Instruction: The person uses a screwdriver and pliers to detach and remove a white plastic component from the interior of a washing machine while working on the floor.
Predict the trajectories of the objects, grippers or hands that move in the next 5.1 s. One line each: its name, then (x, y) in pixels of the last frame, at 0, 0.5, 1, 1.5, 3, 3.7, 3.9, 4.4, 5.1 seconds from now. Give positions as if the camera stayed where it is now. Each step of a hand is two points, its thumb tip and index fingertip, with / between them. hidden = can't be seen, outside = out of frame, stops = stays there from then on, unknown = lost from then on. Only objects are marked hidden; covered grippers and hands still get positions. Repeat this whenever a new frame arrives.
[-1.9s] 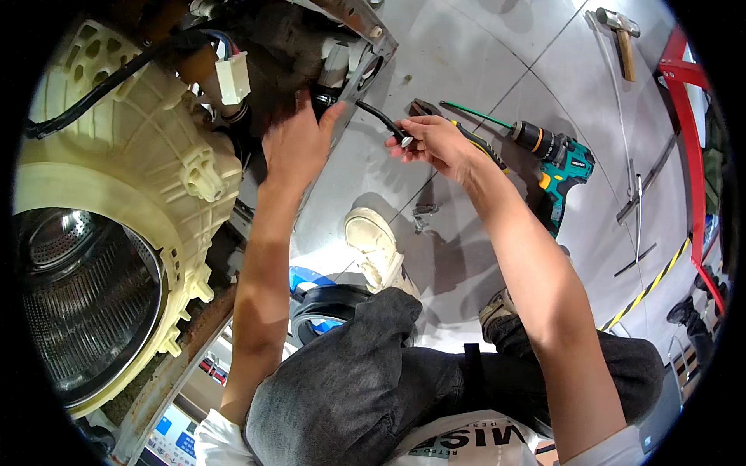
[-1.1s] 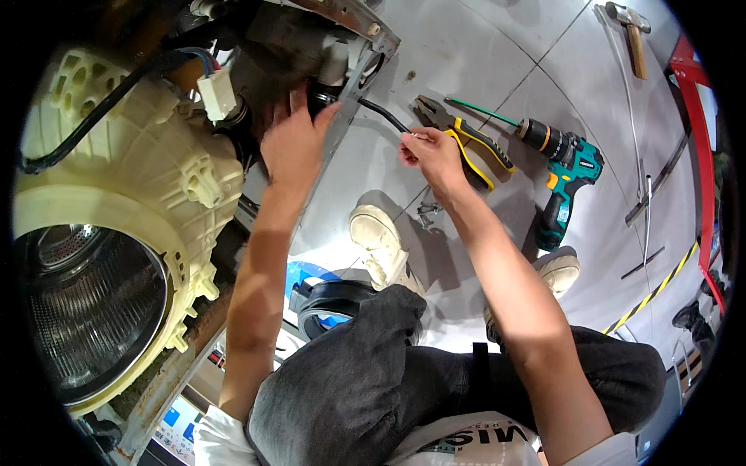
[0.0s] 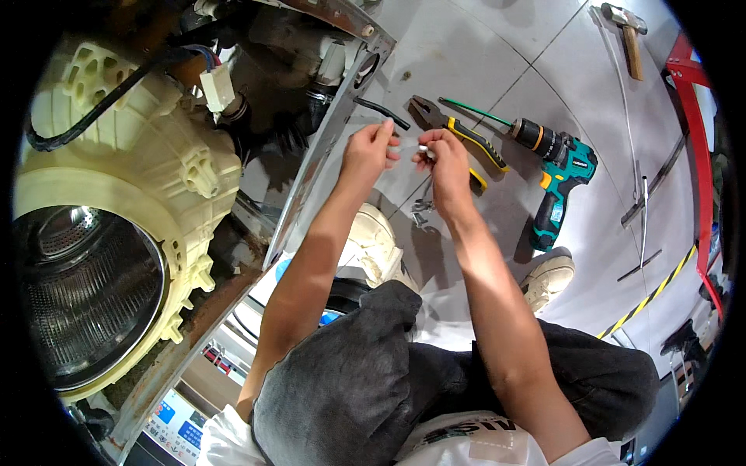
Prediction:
thin black rubber hose: (382, 111) (370, 105) (368, 106) (367, 109) (363, 102) (367, 101) (367, 107) stops
left hand: (390, 124)/(393, 133) (322, 111)/(306, 90) (316, 112)/(303, 98) (316, 113)/(300, 101) (341, 76)/(323, 68) (336, 71)/(322, 66) (336, 72)/(323, 68) (334, 72)/(320, 68) (325, 73)/(311, 68)
right hand: (432, 141)/(420, 137) (377, 117)/(390, 116) (374, 114)/(385, 115) (365, 118)/(377, 122) (366, 103)/(374, 107) (366, 106)/(375, 112) (383, 111)/(383, 123) (380, 105)/(384, 110) (368, 110)/(369, 119)

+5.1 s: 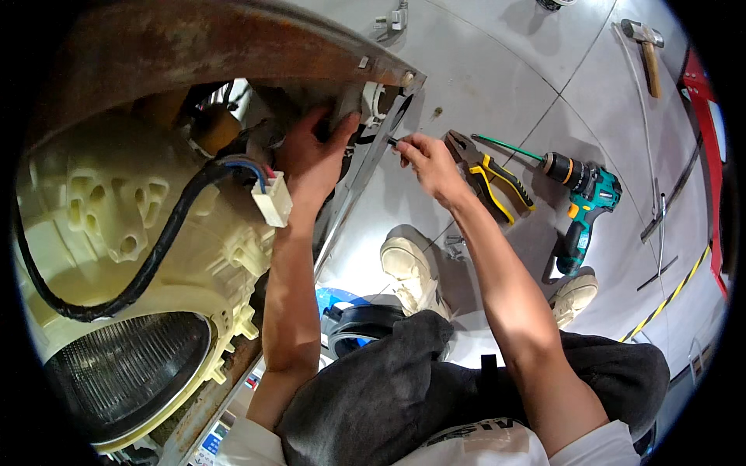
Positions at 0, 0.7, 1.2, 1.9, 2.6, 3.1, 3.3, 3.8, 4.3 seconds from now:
white plastic drain pump housing: (359, 100) (356, 99) (353, 100) (357, 103) (360, 95) (357, 102) (353, 107) (355, 117) (383, 115)
thin black rubber hose: (392, 141) (393, 140) (389, 141) (366, 143) (360, 152) (350, 152) (356, 159) (346, 171) (386, 161)
left hand: (356, 119)/(337, 109) (354, 119)/(337, 111) (351, 119)/(337, 109) (351, 120)/(336, 114) (354, 120)/(339, 111) (335, 127)/(322, 116) (328, 133)/(318, 123) (335, 162)/(317, 145) (366, 160)/(343, 144)
right hand: (397, 147)/(398, 154) (397, 145)/(397, 148) (387, 151)/(388, 153) (389, 159)/(388, 146) (359, 162)/(361, 157) (348, 163)/(362, 163) (354, 173)/(370, 184) (348, 182)/(365, 186) (397, 171)/(415, 168)

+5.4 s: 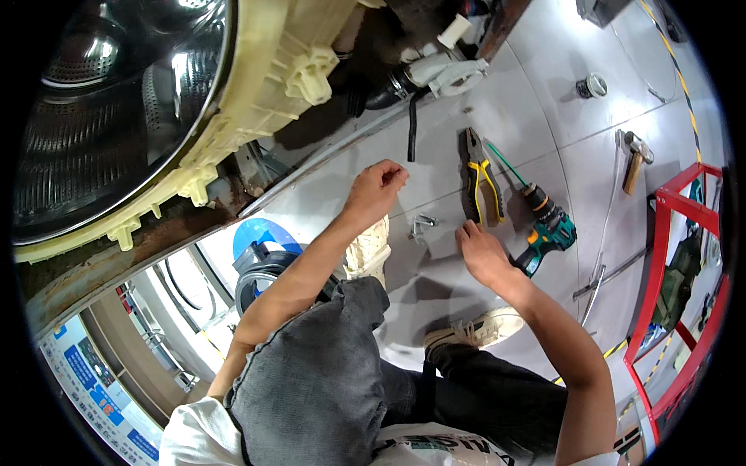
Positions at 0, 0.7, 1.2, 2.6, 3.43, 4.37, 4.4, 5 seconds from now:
yellow and black pliers: (478, 168) (478, 168) (478, 168) (478, 168) (478, 168) (487, 166) (483, 166) (429, 155)
small white hose plug: hidden (459, 245) hidden (441, 166) (431, 157) (414, 166) stops
left hand: (404, 174)/(402, 177) (393, 152)/(394, 157) (416, 139)/(422, 145) (429, 137)/(434, 141) (427, 139)/(431, 149) (360, 109)/(366, 119) (359, 109)/(366, 119) (358, 89)/(380, 101)
right hand: (469, 246)/(461, 234) (476, 247)/(474, 232) (454, 224)/(451, 216) (434, 171)/(445, 167) (418, 171)/(431, 151) (464, 191)/(469, 197) (460, 191)/(464, 199) (427, 200)/(450, 179)

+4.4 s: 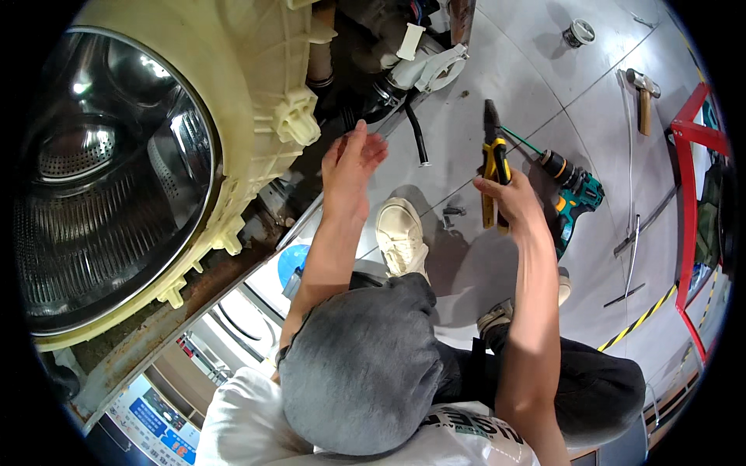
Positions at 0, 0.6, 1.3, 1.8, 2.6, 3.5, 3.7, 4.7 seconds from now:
yellow and black pliers: (494, 147) (436, 153) (424, 155) (411, 152) (398, 141) (408, 135) (409, 138) (405, 143)
left hand: (359, 125)/(369, 131) (353, 105)/(378, 110) (390, 133)/(410, 137) (390, 131)/(411, 139) (370, 122)/(400, 138) (368, 139)/(403, 166) (376, 148)/(402, 169) (380, 154)/(414, 173)
right hand: (478, 177)/(485, 184) (446, 198)/(463, 170) (415, 195)/(448, 172) (394, 191)/(437, 173) (441, 173)/(354, 154) (436, 170)/(370, 148) (431, 169)/(371, 156) (421, 182)/(377, 166)

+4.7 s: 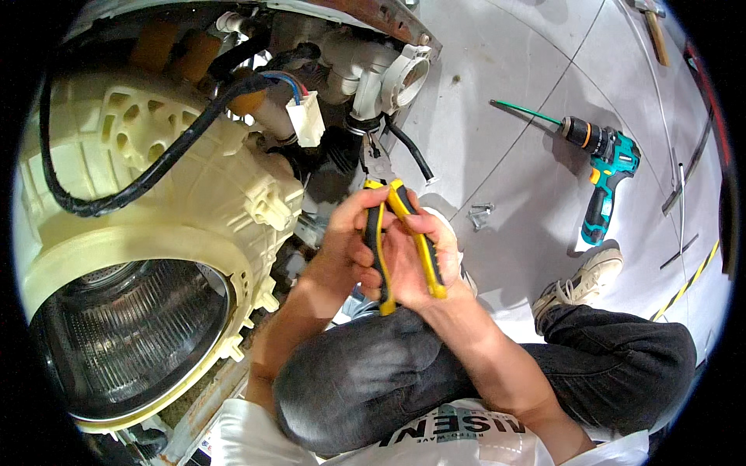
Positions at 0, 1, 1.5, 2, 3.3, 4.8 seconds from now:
yellow and black pliers: (385, 184) (387, 185) (379, 184) (387, 178) (393, 178) (400, 172)
left hand: (373, 189)/(414, 198) (376, 198)/(410, 195) (358, 193)/(402, 198) (334, 137)/(330, 116) (385, 181)/(419, 171) (392, 191)/(411, 177)
right hand: (418, 215)/(366, 213) (421, 212)/(367, 216) (410, 217)/(365, 204) (432, 195)/(355, 214) (413, 206)/(422, 188) (431, 188)/(435, 174)

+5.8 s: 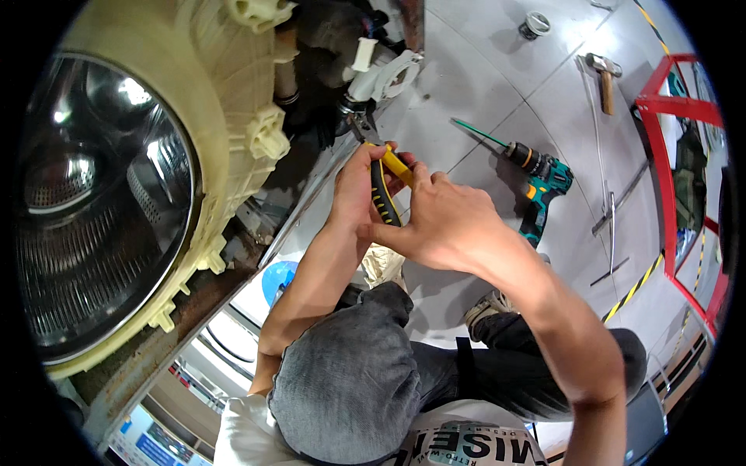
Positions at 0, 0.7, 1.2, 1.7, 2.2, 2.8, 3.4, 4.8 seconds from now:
yellow and black pliers: (381, 156) (381, 157) (382, 158) (387, 160) (391, 152) (395, 156) (395, 143) (414, 146)
left hand: (379, 147)/(392, 147) (381, 151)/(392, 148) (383, 148)/(396, 154) (388, 149)/(399, 154) (346, 138)/(325, 122) (339, 132)/(328, 131) stops
right hand: (372, 232)/(420, 166) (372, 233)/(413, 204) (383, 210)/(421, 174) (399, 213)/(424, 187) (416, 205)/(431, 182) (427, 213)/(436, 184) (431, 198)/(441, 181) (447, 188)/(439, 157)

